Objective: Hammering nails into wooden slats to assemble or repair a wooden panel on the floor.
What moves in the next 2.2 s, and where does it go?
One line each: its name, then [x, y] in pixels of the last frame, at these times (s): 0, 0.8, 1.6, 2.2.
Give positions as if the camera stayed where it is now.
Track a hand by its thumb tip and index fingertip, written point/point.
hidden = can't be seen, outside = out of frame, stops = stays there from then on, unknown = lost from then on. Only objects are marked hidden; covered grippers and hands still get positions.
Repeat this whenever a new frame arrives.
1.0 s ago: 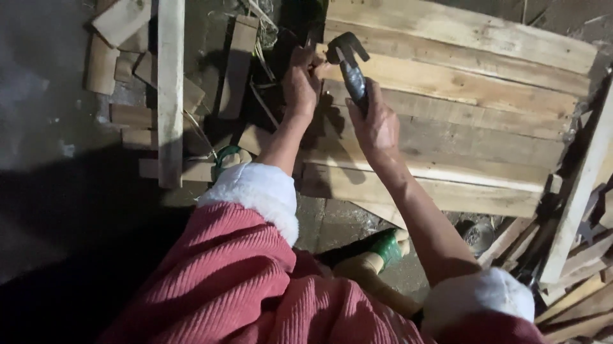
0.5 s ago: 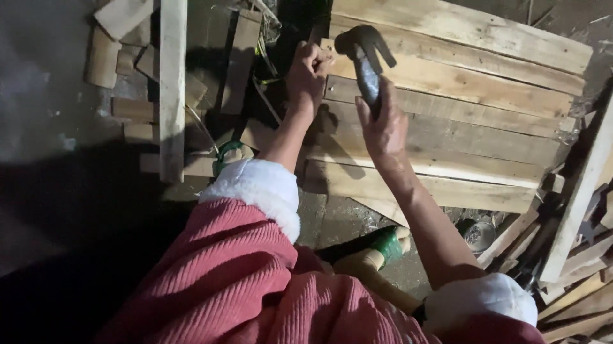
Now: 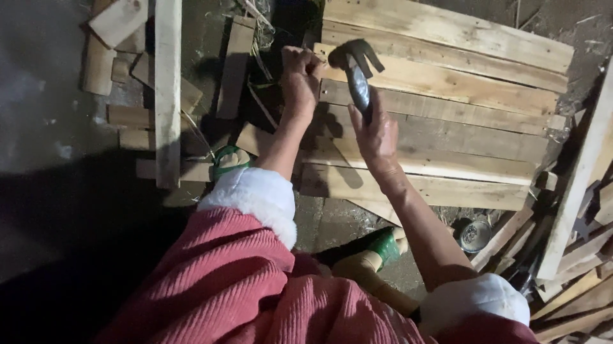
claw hammer: [356, 75] [361, 85] [353, 73] [345, 80]
wooden slat panel: [436, 107] [457, 108] stops
left hand: [319, 61]/[312, 59] [322, 64]/[316, 66] [328, 73]/[321, 71] [319, 72]/[316, 65]
right hand: [352, 107]/[374, 86] [356, 116]/[370, 98] [353, 110]/[371, 85] [352, 110]/[366, 86]

